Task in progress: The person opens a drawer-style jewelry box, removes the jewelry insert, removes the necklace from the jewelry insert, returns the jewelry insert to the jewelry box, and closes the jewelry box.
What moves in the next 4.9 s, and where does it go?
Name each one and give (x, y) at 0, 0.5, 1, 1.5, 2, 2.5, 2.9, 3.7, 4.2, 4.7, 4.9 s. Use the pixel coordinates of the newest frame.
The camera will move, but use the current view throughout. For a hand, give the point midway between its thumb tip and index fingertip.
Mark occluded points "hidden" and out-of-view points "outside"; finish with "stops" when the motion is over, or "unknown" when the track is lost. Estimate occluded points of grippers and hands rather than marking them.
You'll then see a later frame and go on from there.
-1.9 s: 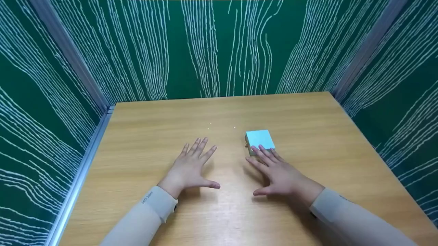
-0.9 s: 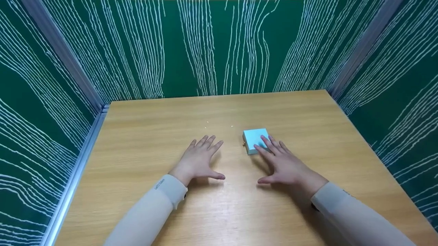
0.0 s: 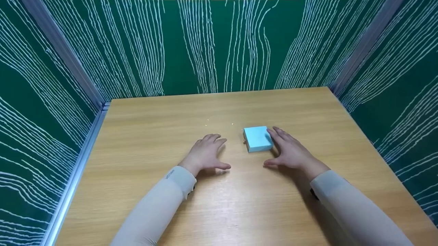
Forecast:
left hand: (237, 151) (242, 147) (248, 142) (251, 137) (251, 139) (253, 139) (255, 140) (253, 141) stops
right hand: (273, 144) (275, 140) (275, 136) (272, 134) stops

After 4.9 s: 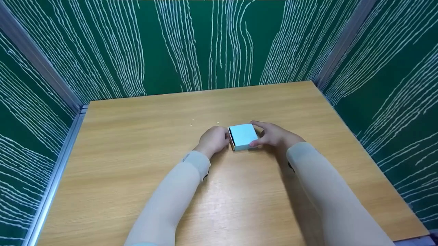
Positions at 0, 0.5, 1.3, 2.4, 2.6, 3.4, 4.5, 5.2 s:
left hand: (236, 140) (234, 140) (231, 140) (231, 140) (230, 141) (228, 141) (225, 142) (223, 142)

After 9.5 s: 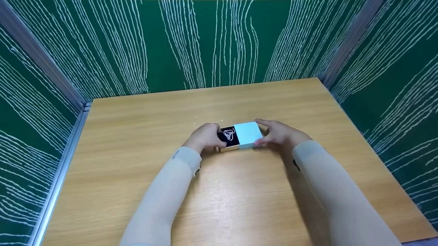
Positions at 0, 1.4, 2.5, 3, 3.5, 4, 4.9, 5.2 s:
left hand: (232, 138) (232, 137) (229, 134) (229, 133) (226, 128) (226, 126) (220, 126) (228, 131)

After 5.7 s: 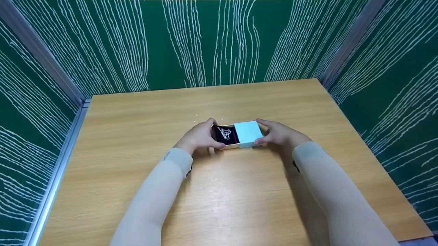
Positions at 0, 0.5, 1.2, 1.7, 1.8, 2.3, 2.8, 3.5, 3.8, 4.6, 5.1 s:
light blue drawer-style jewelry box: (244, 134) (244, 134) (244, 134) (243, 133) (243, 133) (242, 133) (241, 135) (245, 138) (246, 140) (251, 144) (239, 149)
black square jewelry insert: (224, 135) (224, 134) (223, 134) (223, 134) (223, 134) (222, 132) (220, 130) (217, 131) (216, 132) (216, 140) (218, 145)
silver chain necklace: (225, 133) (225, 133) (223, 132) (223, 132) (223, 132) (222, 130) (220, 128) (217, 129) (217, 130) (216, 138) (218, 142)
left hand: (230, 134) (229, 134) (227, 136) (227, 137) (227, 136) (227, 133) (224, 130) (222, 132) (221, 133) (221, 141) (222, 145)

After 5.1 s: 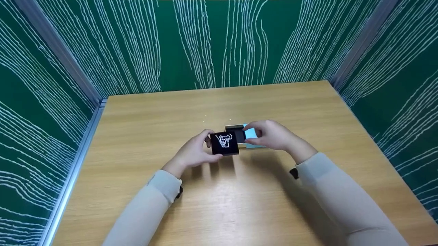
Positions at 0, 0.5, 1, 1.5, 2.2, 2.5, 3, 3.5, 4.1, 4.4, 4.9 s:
black square jewelry insert: (224, 143) (227, 145) (228, 148) (229, 151) (231, 152) (232, 153) (231, 154) (231, 155) (232, 157) (233, 160) (234, 162)
silver chain necklace: (224, 141) (227, 143) (229, 146) (229, 148) (231, 150) (233, 150) (232, 149) (232, 149) (233, 151) stops
left hand: (229, 144) (231, 146) (233, 147) (235, 149) (235, 152) (236, 153) (236, 152) (235, 154) (235, 156) (237, 158) (237, 159)
right hand: (254, 136) (243, 139) (246, 144) (251, 144) (247, 141) (248, 139) (249, 136) (252, 133) (253, 132) (252, 131) (252, 127)

